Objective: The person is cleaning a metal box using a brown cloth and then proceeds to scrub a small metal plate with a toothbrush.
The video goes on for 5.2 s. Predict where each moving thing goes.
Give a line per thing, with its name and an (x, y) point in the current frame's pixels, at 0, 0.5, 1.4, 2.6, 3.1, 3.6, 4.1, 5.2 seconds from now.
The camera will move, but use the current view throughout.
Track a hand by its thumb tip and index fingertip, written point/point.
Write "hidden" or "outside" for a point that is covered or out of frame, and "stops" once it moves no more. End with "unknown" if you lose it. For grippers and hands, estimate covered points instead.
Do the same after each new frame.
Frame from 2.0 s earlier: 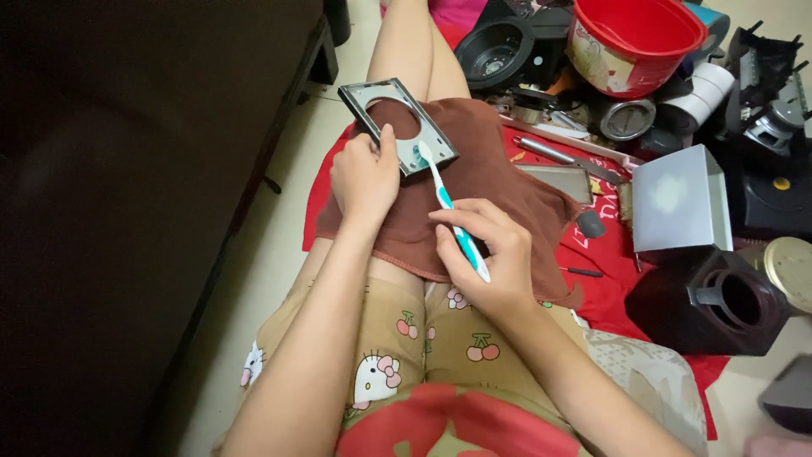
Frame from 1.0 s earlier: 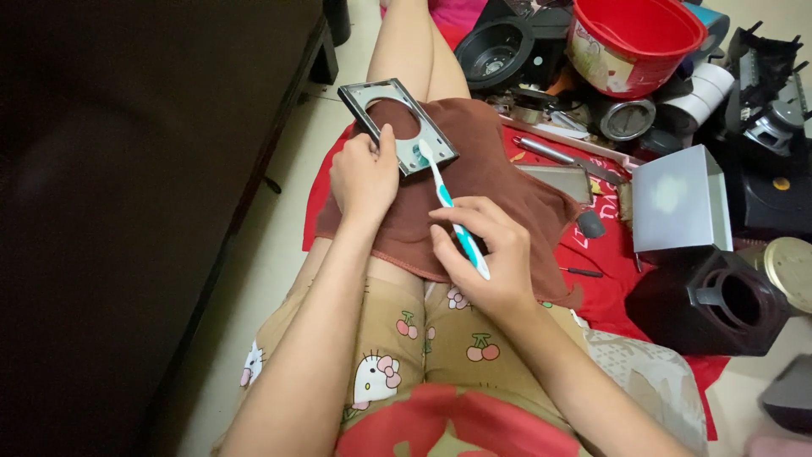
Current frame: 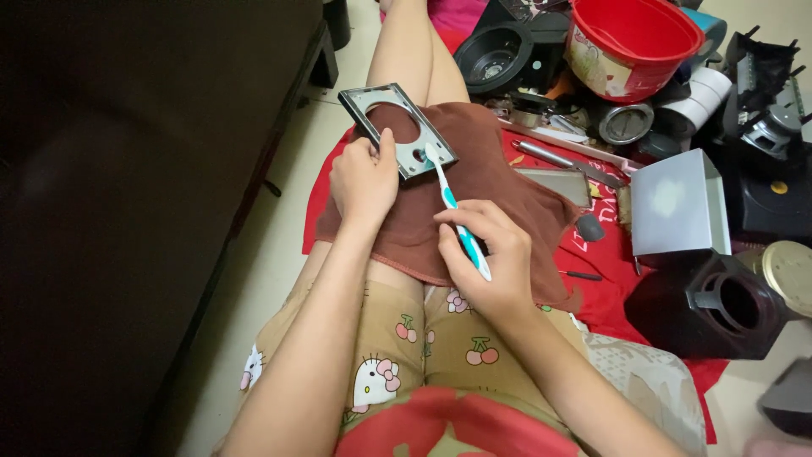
white and teal toothbrush: (454, 212) (477, 171) (485, 178) (436, 184) (415, 204) (408, 203) (421, 196) (414, 200)
left hand: (388, 135)/(382, 169) (386, 131)/(383, 165) (387, 132)/(384, 164) (388, 132)/(384, 165) (360, 127)/(366, 151) (373, 172)/(360, 156) (369, 167)/(366, 160) (364, 164)/(364, 157)
right hand: (448, 229)/(434, 221) (470, 139)/(461, 192) (501, 134)/(471, 199) (419, 194)/(421, 194) (392, 231)/(402, 230) (382, 230)/(401, 236) (384, 239)/(411, 229) (361, 288)/(397, 233)

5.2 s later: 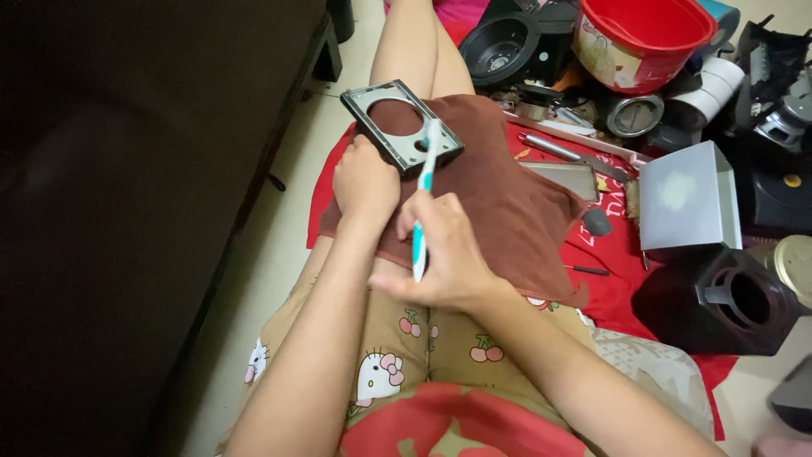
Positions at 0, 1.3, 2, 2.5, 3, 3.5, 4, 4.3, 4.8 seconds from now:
white and teal toothbrush: (424, 199) (421, 198) (433, 191) (436, 188) (434, 188) (426, 194) (418, 198) (435, 190) (426, 195)
right hand: (370, 289)/(407, 233) (376, 267)/(408, 230) (390, 236)/(418, 228) (394, 234)/(422, 226) (395, 237)/(421, 228) (386, 254)/(415, 234) (379, 263)/(407, 239) (392, 241)/(421, 230) (384, 254)/(412, 235)

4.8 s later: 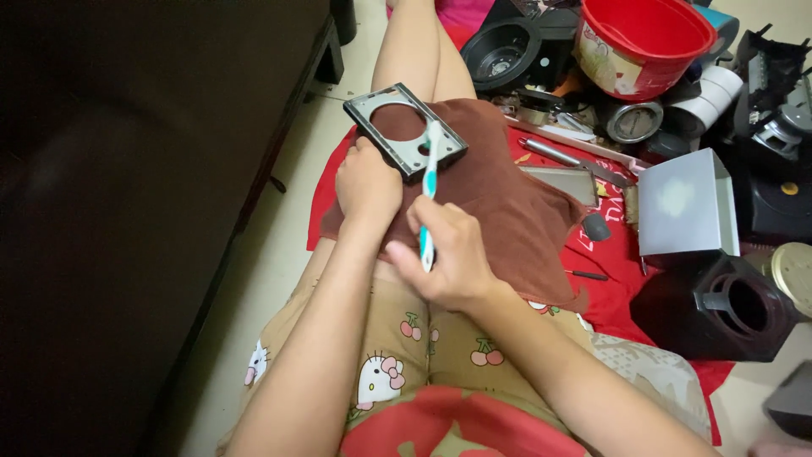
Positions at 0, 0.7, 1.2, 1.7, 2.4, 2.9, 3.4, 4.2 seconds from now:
white and teal toothbrush: (429, 196) (437, 189) (424, 201) (402, 213) (405, 212) (431, 193) (449, 185) (407, 121)
black-rimmed metal plate with round holes: (405, 131) (404, 131) (406, 131) (407, 132) (406, 132) (408, 134) (406, 132) (417, 116)
left hand: (374, 161)/(372, 156) (374, 161)/(372, 156) (376, 157)/(373, 155) (374, 162)/(372, 155) (389, 136)/(372, 145) (386, 140)/(371, 147) (387, 141)/(372, 147) (395, 140)/(392, 125)
right hand: (386, 254)/(414, 236) (397, 234)/(420, 225) (383, 261)/(410, 241) (362, 280)/(390, 255) (365, 277)/(395, 256) (392, 239)/(415, 228) (404, 225)/(429, 220) (365, 167)/(385, 163)

